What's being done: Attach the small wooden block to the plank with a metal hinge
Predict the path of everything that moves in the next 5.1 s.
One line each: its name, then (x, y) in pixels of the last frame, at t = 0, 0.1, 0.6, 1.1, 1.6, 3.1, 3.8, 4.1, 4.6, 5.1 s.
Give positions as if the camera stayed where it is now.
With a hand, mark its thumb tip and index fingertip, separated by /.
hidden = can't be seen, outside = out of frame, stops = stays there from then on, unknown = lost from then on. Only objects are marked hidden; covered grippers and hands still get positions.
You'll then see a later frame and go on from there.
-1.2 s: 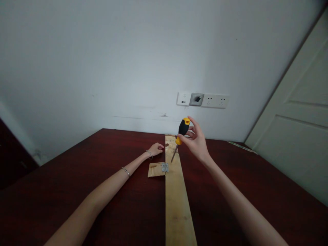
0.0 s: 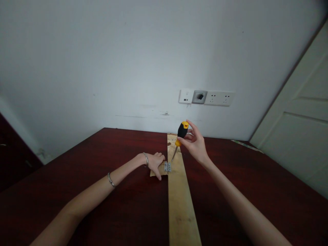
yellow and black screwdriver: (179, 139) (179, 139) (179, 139) (177, 140) (175, 141) stops
right hand: (179, 138)/(187, 120) (180, 138)/(187, 121) (179, 138)/(186, 121) (177, 140)/(183, 122) (175, 141)/(181, 124) (174, 142)/(179, 123) (173, 140)/(175, 118) (173, 140)/(170, 122) (168, 135)/(168, 125) (170, 137)/(167, 128)

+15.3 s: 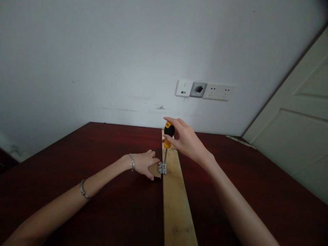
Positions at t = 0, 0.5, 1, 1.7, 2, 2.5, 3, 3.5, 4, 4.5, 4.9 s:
yellow and black screwdriver: (168, 141) (167, 142) (169, 141) (169, 142) (169, 143) (169, 143) (170, 142) (171, 140) (183, 136) (178, 152) (176, 156)
left hand: (153, 182)/(160, 164) (153, 182)/(159, 164) (153, 182)/(159, 164) (153, 182)/(160, 164) (153, 181)/(159, 164) (153, 181)/(158, 165) (153, 181)/(158, 165) (154, 182)/(159, 164) (152, 184)/(159, 164) (152, 185)/(159, 162) (159, 173)/(162, 160)
right hand: (167, 136)/(163, 120) (166, 137)/(164, 121) (169, 136)/(166, 121) (168, 135)/(165, 122) (167, 135)/(165, 123) (168, 136)/(165, 123) (166, 135)/(165, 122) (169, 133)/(168, 117) (182, 124)/(184, 110) (173, 141)/(172, 134) (171, 146)/(170, 140)

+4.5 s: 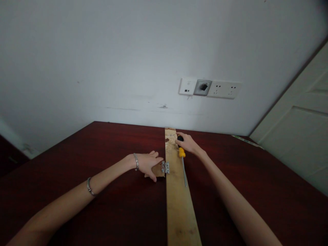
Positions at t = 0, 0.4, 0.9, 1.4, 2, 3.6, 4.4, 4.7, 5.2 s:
left hand: (155, 184)/(162, 162) (162, 173)/(165, 159) (167, 165)/(167, 162) (167, 166)/(166, 165) (168, 165)/(166, 164) (135, 138)/(135, 139) (110, 146)/(108, 146) (109, 145)/(109, 143) (152, 144)/(155, 135)
right hand: (176, 140)/(176, 133) (174, 146)/(173, 139) (171, 149)/(173, 143) (171, 149)/(173, 144) (171, 149)/(173, 142) (171, 149)/(172, 143) (171, 149)/(173, 144) (171, 149)/(173, 142) (172, 151)/(173, 140)

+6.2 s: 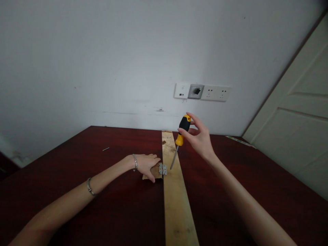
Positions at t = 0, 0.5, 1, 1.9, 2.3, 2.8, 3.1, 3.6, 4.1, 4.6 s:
yellow and black screwdriver: (181, 136) (178, 139) (172, 143) (171, 144) (170, 144) (169, 146) (170, 145) (172, 147) (169, 150) (168, 150)
right hand: (181, 129)/(187, 113) (178, 133)/(185, 115) (171, 139)/(175, 121) (170, 140)/(173, 122) (168, 142)/(171, 123) (166, 144)/(168, 125) (170, 144)/(173, 120) (167, 136)/(165, 130) (164, 143)/(160, 134) (163, 143)/(157, 136)

